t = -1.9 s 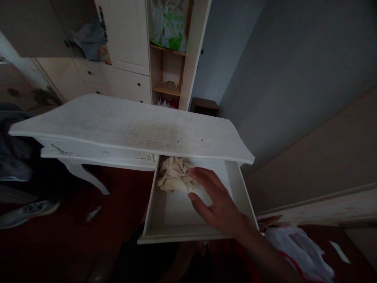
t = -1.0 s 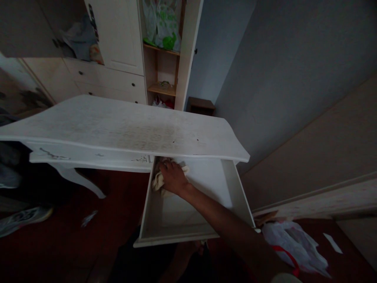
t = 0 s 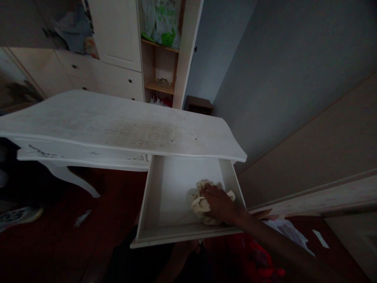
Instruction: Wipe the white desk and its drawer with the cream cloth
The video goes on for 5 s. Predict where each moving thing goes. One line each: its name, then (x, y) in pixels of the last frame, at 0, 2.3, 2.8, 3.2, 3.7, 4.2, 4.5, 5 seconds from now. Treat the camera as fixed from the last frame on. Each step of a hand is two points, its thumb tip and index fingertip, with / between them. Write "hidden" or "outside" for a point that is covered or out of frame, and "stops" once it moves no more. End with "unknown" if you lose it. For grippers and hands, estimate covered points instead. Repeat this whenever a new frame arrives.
cream cloth: (205, 203) (167, 209) (193, 205) (215, 202) (213, 175) (211, 176) (211, 177) (218, 207)
right hand: (206, 212)/(201, 193) (166, 222)/(159, 227) unknown

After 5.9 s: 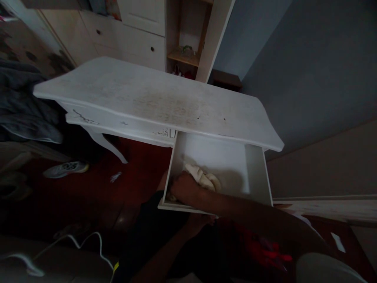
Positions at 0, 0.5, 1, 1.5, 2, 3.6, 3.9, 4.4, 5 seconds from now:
cream cloth: (197, 178) (200, 174) (198, 175) (198, 174) (199, 174) hidden (205, 146) (181, 146) (188, 193)
white desk drawer: (218, 175) (219, 171) (219, 171) (219, 171) (218, 173) (207, 179) (207, 179) (209, 179) (209, 177)
right hand: (174, 188)/(176, 191) (181, 199)/(174, 196) (175, 197)/(177, 198) stops

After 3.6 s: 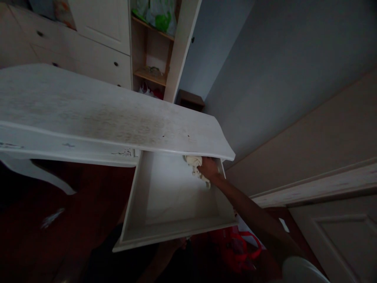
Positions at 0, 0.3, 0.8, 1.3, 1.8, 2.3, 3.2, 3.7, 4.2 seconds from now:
cream cloth: hidden (174, 163) (148, 167) (155, 221) (217, 220) (213, 180) (129, 173) (135, 237) (210, 226)
white desk drawer: (178, 198) (178, 197) (180, 197) (179, 195) (172, 196) (176, 197) (186, 196) (183, 194) (181, 192)
left hand: (185, 236)/(183, 245) (188, 234)/(185, 242) (185, 235)/(183, 244) (183, 235)/(184, 239) (183, 234)/(185, 237) (182, 233)/(184, 235) (184, 236)/(187, 241) unknown

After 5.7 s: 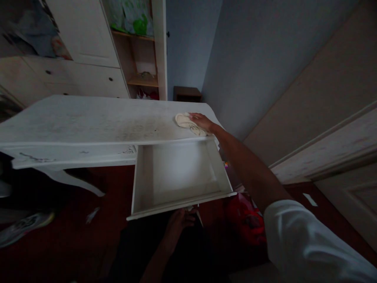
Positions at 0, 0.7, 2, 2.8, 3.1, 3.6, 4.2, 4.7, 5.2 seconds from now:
cream cloth: hidden (185, 124) (185, 123) (182, 133) (154, 156) (149, 160) (181, 159) (192, 153) (173, 155)
white desk drawer: (180, 176) (178, 171) (178, 148) (173, 149) stops
left hand: (184, 209)/(190, 210) (181, 192)/(188, 197) (176, 144)/(179, 151) (103, 119)/(106, 120) (106, 121)/(109, 122) stops

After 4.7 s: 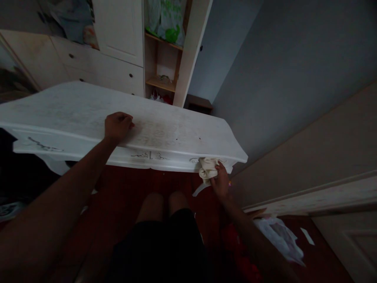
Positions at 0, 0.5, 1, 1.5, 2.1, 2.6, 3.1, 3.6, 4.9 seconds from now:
cream cloth: (209, 169) (189, 167) (160, 166) (162, 169) (192, 173) (224, 172) (187, 168) (156, 168) (234, 133)
right hand: (212, 176)/(213, 167) (192, 176)/(189, 166) (150, 169)/(146, 163) (149, 176)/(148, 170) (195, 180)/(190, 171) (232, 174)/(231, 163) (190, 173)/(190, 158) (152, 173)/(146, 161) (247, 134)/(250, 121)

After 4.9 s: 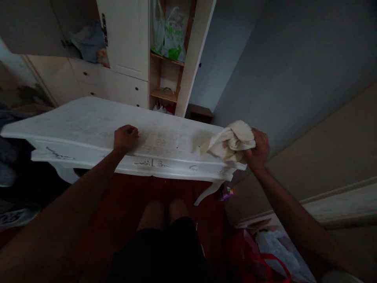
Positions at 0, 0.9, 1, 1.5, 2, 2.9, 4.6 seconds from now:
cream cloth: (231, 141) (203, 142) stops
white desk drawer: (193, 168) (193, 168) (193, 168) (195, 169) (196, 184) (194, 202) (191, 203)
left hand: (136, 131)/(138, 132) (136, 131)/(138, 133) (137, 131)/(138, 133) (137, 132)/(138, 133) (137, 132)/(138, 132) (137, 132)/(136, 132) (215, 154)/(212, 134)
right hand: (243, 143)/(245, 131) (211, 169)/(207, 173) (206, 172)/(200, 177) (194, 167)/(191, 171) (197, 196)/(192, 202) (195, 236)/(188, 245) (193, 239)/(185, 242)

